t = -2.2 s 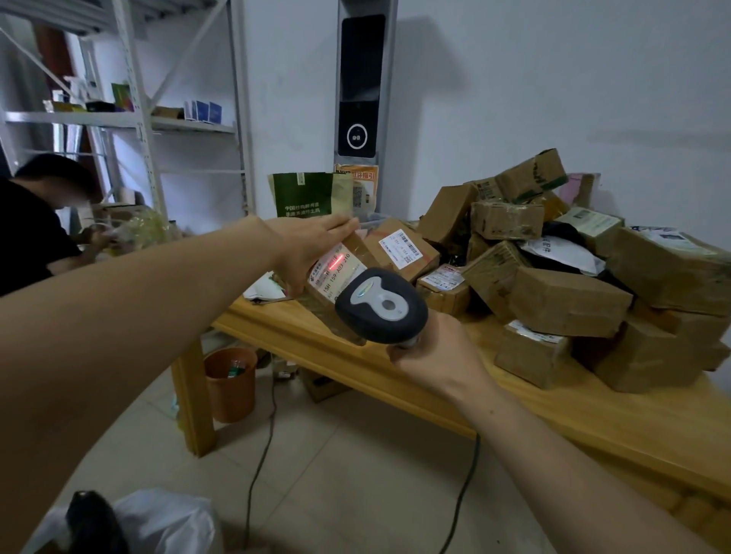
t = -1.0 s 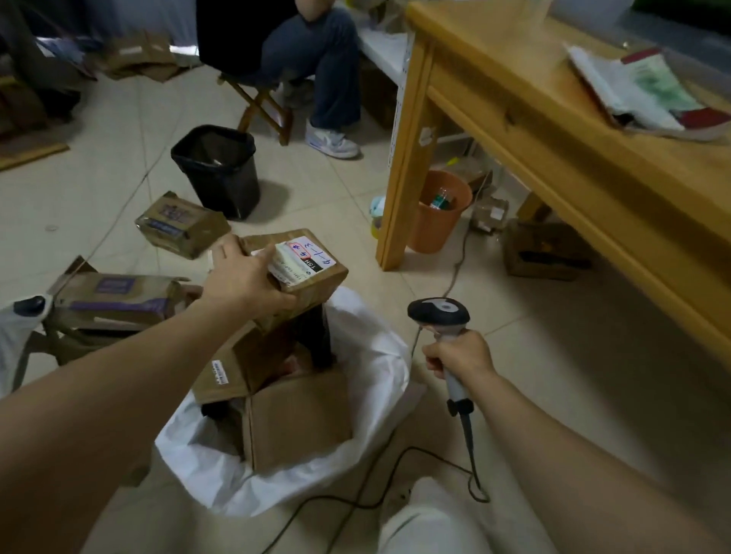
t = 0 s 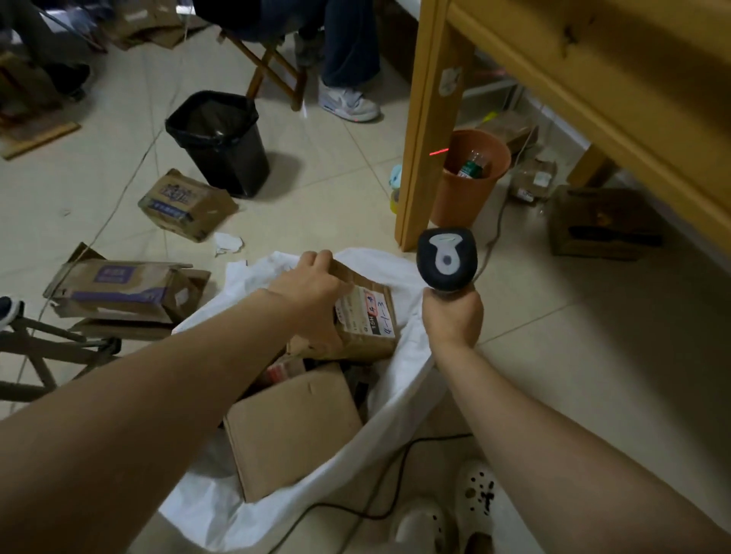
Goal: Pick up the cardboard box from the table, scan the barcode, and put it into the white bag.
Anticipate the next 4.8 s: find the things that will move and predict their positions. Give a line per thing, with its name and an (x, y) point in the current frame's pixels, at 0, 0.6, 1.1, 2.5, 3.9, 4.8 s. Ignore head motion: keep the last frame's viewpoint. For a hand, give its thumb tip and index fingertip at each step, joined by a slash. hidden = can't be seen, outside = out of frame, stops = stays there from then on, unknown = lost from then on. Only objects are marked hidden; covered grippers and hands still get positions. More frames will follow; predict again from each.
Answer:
gray and black barcode scanner: (447, 268) (372, 289) (359, 316) (385, 207) (435, 317) (396, 323)
white woven bag: (308, 400) (288, 416) (295, 414) (211, 432) (251, 471) (253, 462)
taped cardboard box with red and white label: (354, 314) (328, 389) stops
large plain cardboard box: (294, 431) (294, 431) (294, 431) (294, 431) (311, 476) (323, 483)
left hand: (350, 344)/(355, 285) (201, 329)/(202, 319) (198, 398)/(191, 411) (106, 346)/(107, 335) (300, 485)/(277, 427) (171, 441)/(113, 478)
right hand: (431, 292)/(436, 280) (358, 312)/(363, 301) (347, 344)/(354, 336) (369, 258)/(372, 259) (414, 356)/(429, 330) (383, 361)/(396, 338)

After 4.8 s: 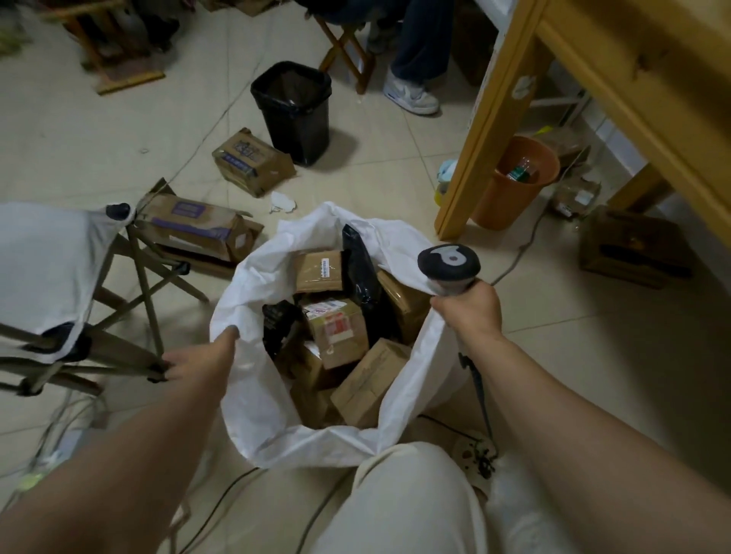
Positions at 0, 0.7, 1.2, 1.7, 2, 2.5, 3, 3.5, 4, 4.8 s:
gray and black barcode scanner: (450, 272) (469, 215) (543, 292) hidden hidden hidden hidden hidden hidden hidden
white woven bag: (337, 340) (320, 318) (339, 379) stops
left hand: (248, 336)/(196, 357) (215, 258)/(215, 263) (351, 280)/(318, 252) outside unknown
right hand: (435, 299)/(446, 286) (455, 246)/(464, 240) (508, 297)/(517, 304) unknown

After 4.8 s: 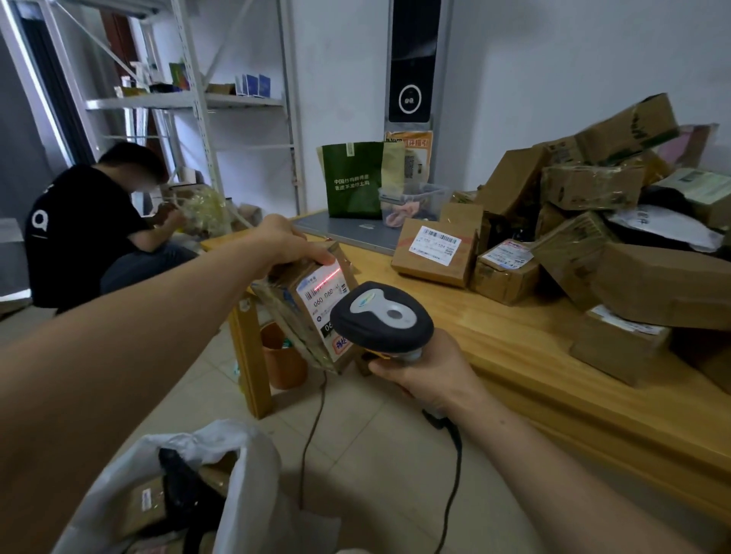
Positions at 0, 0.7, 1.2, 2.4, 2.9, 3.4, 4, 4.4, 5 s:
gray and black barcode scanner: (388, 329) (346, 353) (279, 416) (542, 336) outside outside (599, 361) (602, 362) (606, 342)
small cardboard box with blue print and shipping label: (311, 306) (262, 342) (126, 536) hidden hidden hidden hidden hidden hidden
oblong brown cardboard box with shipping label: (665, 287) (665, 287) (665, 287) (665, 287) (671, 280) (651, 245) (472, 310) (492, 293) (522, 325)
left hand: (336, 258)/(309, 245) (274, 300)/(246, 286) (148, 494)/(143, 478) (489, 323)/(476, 292) (669, 298)/(581, 237) (621, 279)/(564, 200) (466, 294)/(420, 314) (474, 332)/(448, 272) (509, 299)/(455, 287)
right hand: (367, 362)/(373, 332) (326, 387)/(334, 355) (260, 452)/(267, 436) (510, 323)/(517, 337) (695, 337)/(701, 348) (702, 348)/(714, 358) (557, 348)/(563, 360) (563, 350)/(572, 362) (571, 324)/(593, 327)

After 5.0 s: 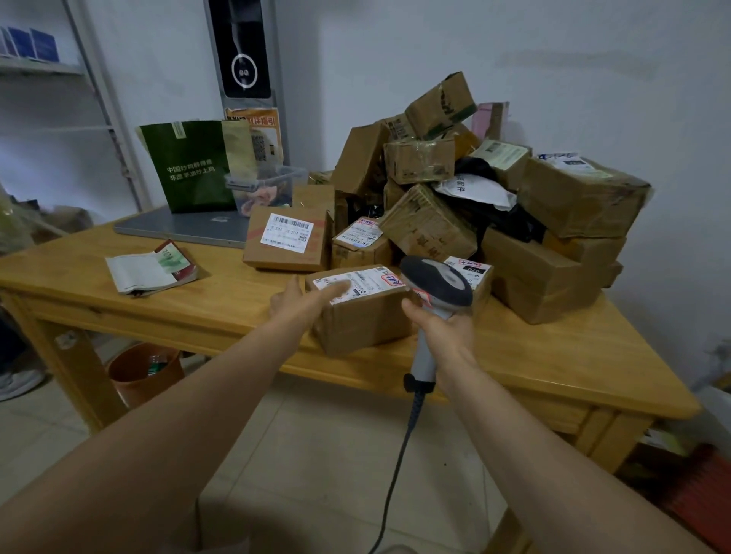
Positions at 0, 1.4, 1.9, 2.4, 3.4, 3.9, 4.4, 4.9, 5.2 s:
gray and black barcode scanner: (433, 307) (336, 340) (313, 348) (187, 437) (70, 524) (232, 411) (480, 328) (519, 344) (421, 329)
oblong brown cardboard box with shipping label: (361, 306) (200, 299) (172, 311) outside outside outside stops
small cube cardboard box with label: (468, 282) (468, 282) (468, 282) (468, 282) (468, 282) (468, 282) (468, 282) (451, 284) (375, 275)
left hand: (350, 281)/(303, 276) (245, 328)/(222, 310) (223, 328)/(203, 312) outside outside (193, 414)/(159, 373) (449, 317)/(390, 272) (442, 314)/(408, 252) (336, 299)/(360, 230)
right hand: (403, 296)/(422, 295) (304, 368)/(317, 368) (279, 380)/(294, 376) (150, 481)/(163, 473) outside (209, 438)/(219, 428) (446, 337)/(461, 337) (478, 352)/(488, 347) (392, 364)/(404, 362)

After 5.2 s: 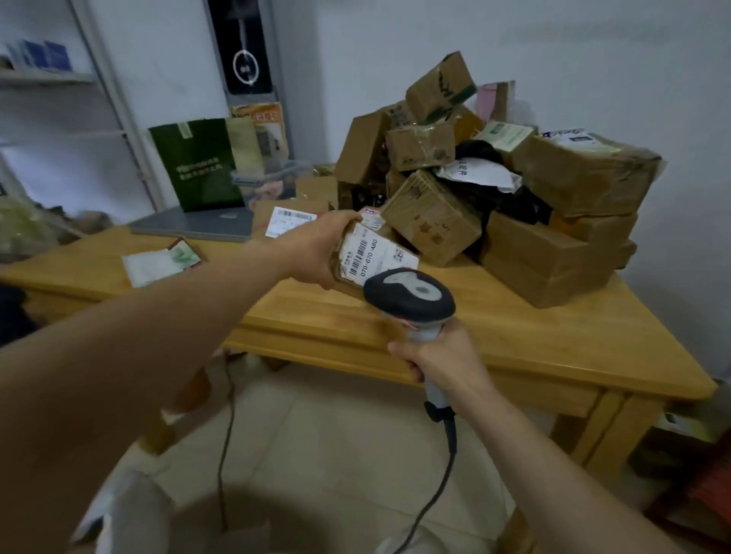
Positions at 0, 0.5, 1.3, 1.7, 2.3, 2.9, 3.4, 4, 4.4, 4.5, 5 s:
gray and black barcode scanner: (416, 313) (296, 339) (236, 350) (204, 364) (146, 457) (232, 372) (336, 249) (323, 238) (330, 268) (327, 282) (315, 307)
small cube cardboard box with label: (371, 263) (251, 284) (189, 322) (160, 343) outside hidden hidden hidden hidden hidden hidden
flat cardboard box with red tape and white label: (288, 222) (288, 222) (288, 222) (288, 222) (288, 222) (288, 222) (291, 232) (287, 237) (280, 251) (276, 257) (260, 272)
left hand: (332, 287)/(355, 218) (208, 303)/(251, 225) (147, 342)/(189, 262) (111, 378)/(141, 295) outside (167, 398)/(139, 367) (268, 249)/(256, 237) (262, 224)/(247, 235) (238, 259)/(228, 250) (232, 270)/(222, 259) (213, 304)/(196, 283)
right hand: (387, 349)/(398, 346) (291, 376)/(296, 366) (251, 385)/(247, 376) (207, 403)/(211, 371) (138, 500)/(144, 477) (204, 408)/(213, 399) (308, 261)/(315, 261) (298, 240)/(307, 242) (296, 273)/(313, 269) (292, 285)/(305, 288) (277, 333)/(288, 329)

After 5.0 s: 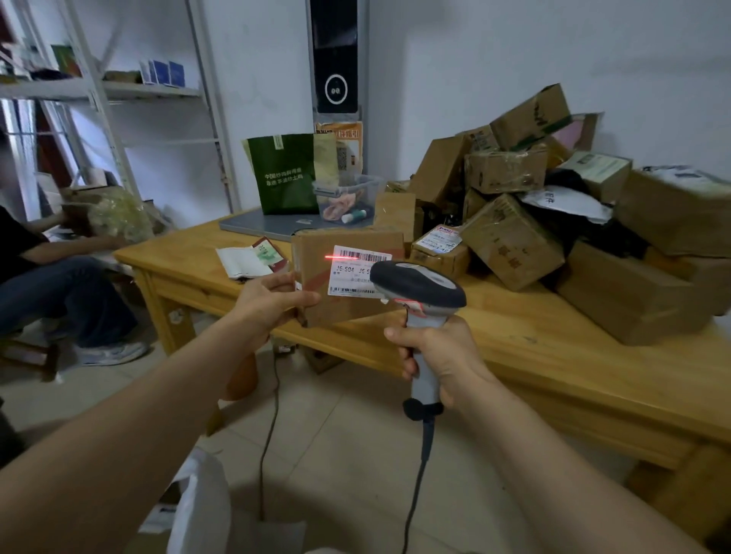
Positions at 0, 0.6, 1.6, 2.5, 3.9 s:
gray and black barcode scanner: (421, 312) (385, 318) (195, 470) (217, 458) (230, 455)
white woven bag: (194, 508) (194, 508) outside outside outside
flat cardboard box with red tape and white label: (347, 275) (304, 278) (34, 503) (100, 497) (163, 553)
left hand: (321, 299)/(307, 278) (279, 300)/(266, 289) (24, 491)/outside (99, 478)/(71, 498) outside
right hand: (383, 332)/(394, 330) (346, 337)/(362, 335) (181, 493)/(196, 487) (205, 483)/(213, 479) (214, 483)/(220, 472)

